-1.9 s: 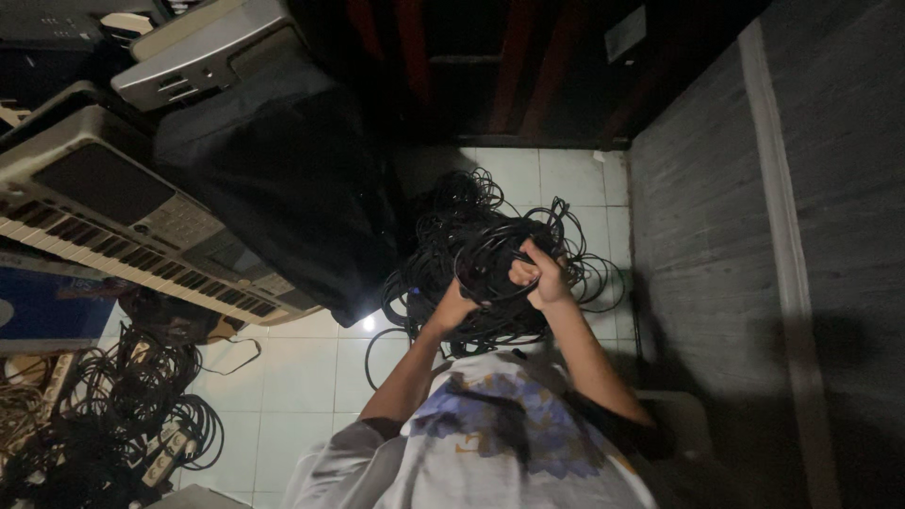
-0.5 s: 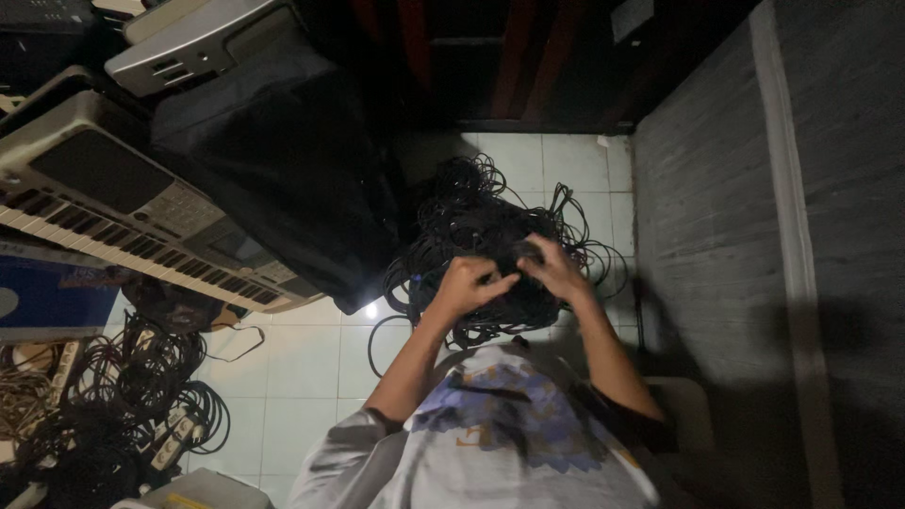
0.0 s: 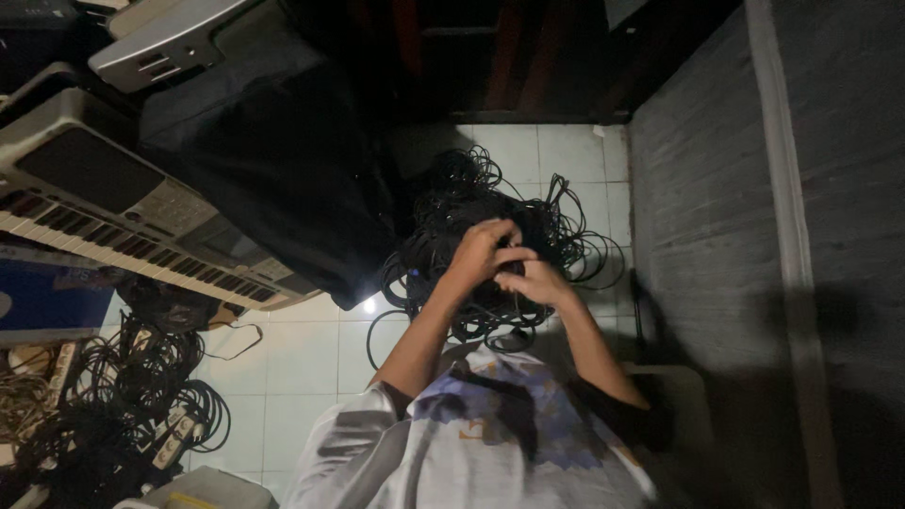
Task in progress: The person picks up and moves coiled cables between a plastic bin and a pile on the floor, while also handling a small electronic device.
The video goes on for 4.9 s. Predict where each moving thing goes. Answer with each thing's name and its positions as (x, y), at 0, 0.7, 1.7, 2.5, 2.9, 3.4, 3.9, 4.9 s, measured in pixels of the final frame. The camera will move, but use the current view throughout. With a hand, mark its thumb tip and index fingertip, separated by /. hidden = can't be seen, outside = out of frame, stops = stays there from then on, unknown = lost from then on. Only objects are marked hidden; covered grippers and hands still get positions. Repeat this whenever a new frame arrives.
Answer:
bundle of coiled black cables: (509, 266) (510, 265) (519, 266) (523, 262) (500, 263) (489, 270) (490, 269) (502, 271)
left hand: (531, 257)/(516, 240) (463, 237)/(472, 230) (497, 293)/(491, 294) (474, 263)/(478, 261) (476, 253)/(487, 258) (474, 256)/(496, 260) (483, 253)/(474, 247) (497, 272)/(496, 267)
right hand: (500, 279)/(499, 268) (528, 254)/(531, 251) (523, 250)/(527, 251) (547, 238)/(561, 228) (499, 280)/(525, 246) (484, 302)/(511, 254) (500, 277)/(500, 253) (517, 253)/(507, 258)

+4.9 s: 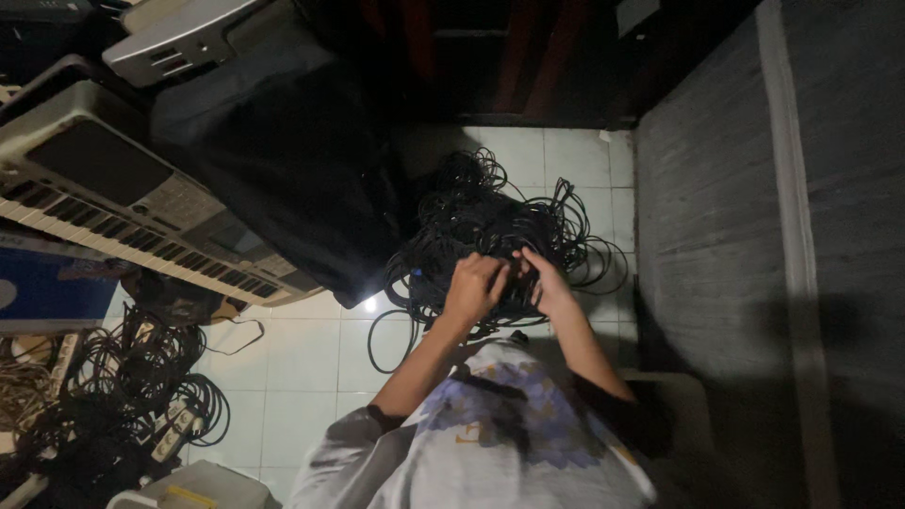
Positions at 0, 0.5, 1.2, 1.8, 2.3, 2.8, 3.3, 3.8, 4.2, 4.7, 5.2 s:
bundle of coiled black cables: (512, 269) (511, 262) (515, 250) (497, 244) (489, 250) (492, 254) (484, 259) (486, 248) (478, 252) (480, 257) (499, 260)
left hand: (507, 270)/(506, 265) (473, 262)/(456, 242) (481, 272)/(474, 276) (455, 236)/(460, 236) (456, 230)/(480, 230) (473, 229)/(469, 228) (470, 230)/(476, 217) (474, 274)/(477, 257) (455, 255)/(462, 260) (466, 251)/(476, 253) (485, 269)/(519, 287)
right hand: (527, 249)/(517, 255) (529, 248)/(523, 252) (533, 255)/(530, 252) (505, 248)/(515, 256) (480, 284)/(485, 268) (491, 280)/(490, 277) (501, 290)/(494, 269) (515, 263)/(506, 262) (493, 256)/(488, 262) (494, 257)/(488, 257) (522, 240)/(516, 250)

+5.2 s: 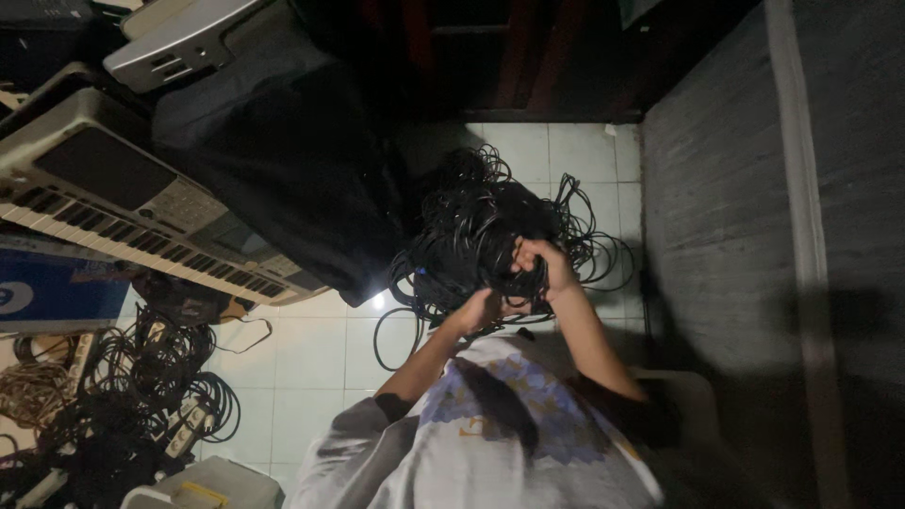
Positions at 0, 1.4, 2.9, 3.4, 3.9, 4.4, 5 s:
bundle of coiled black cables: (506, 263) (516, 259) (505, 271) (502, 265) (498, 280) (556, 319) (776, 472)
left hand: (492, 272)/(525, 291) (514, 307)/(501, 304) (469, 260)/(505, 266) (479, 265)/(490, 255) (491, 289)/(487, 266) (545, 331)/(506, 299) (763, 458)/(746, 432)
right hand: (530, 243)/(524, 253) (523, 249)/(541, 229) (538, 266)/(533, 281) (522, 266)/(520, 261) (521, 294)/(519, 281) (580, 336)/(585, 321) outside/(774, 493)

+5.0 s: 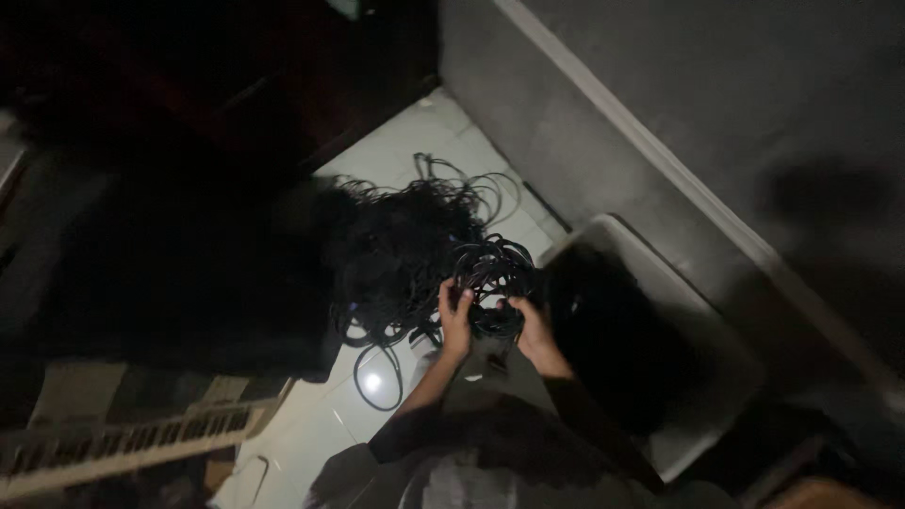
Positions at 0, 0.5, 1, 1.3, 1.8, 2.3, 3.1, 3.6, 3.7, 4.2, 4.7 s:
bundle of coiled black cables: (491, 286) (582, 290) (652, 296) (706, 326) (750, 354) (772, 347) (699, 337) (686, 334) (688, 331) (696, 336) (695, 338)
left hand: (467, 290)/(462, 279) (556, 250)/(576, 253) (651, 247)/(674, 263) (707, 263)/(725, 279) (757, 303)/(757, 306) (765, 327)/(766, 318) (684, 322)/(681, 322) (671, 333)/(660, 326) (675, 326)/(663, 320) (691, 344)/(692, 321) (689, 343)/(694, 321)
right hand: (512, 300)/(507, 292) (592, 311)/(586, 304) (667, 316)/(653, 309) (721, 348)/(715, 342) (763, 374)/(752, 359) (792, 347)/(782, 347) (700, 344)/(700, 345) (693, 336)/(699, 337) (691, 331)/(702, 334) (687, 337)/(716, 349) (672, 340)/(709, 347)

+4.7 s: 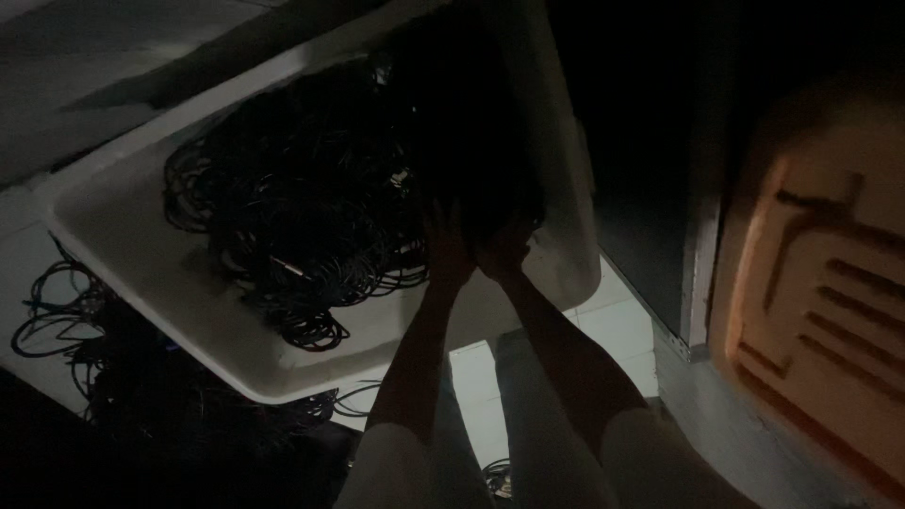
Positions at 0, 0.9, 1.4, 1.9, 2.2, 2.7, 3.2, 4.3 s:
left hand: (479, 233)/(459, 199) (466, 345)/(445, 279) outside unknown
right hand: (461, 235)/(513, 200) (488, 333)/(508, 260) outside outside unknown

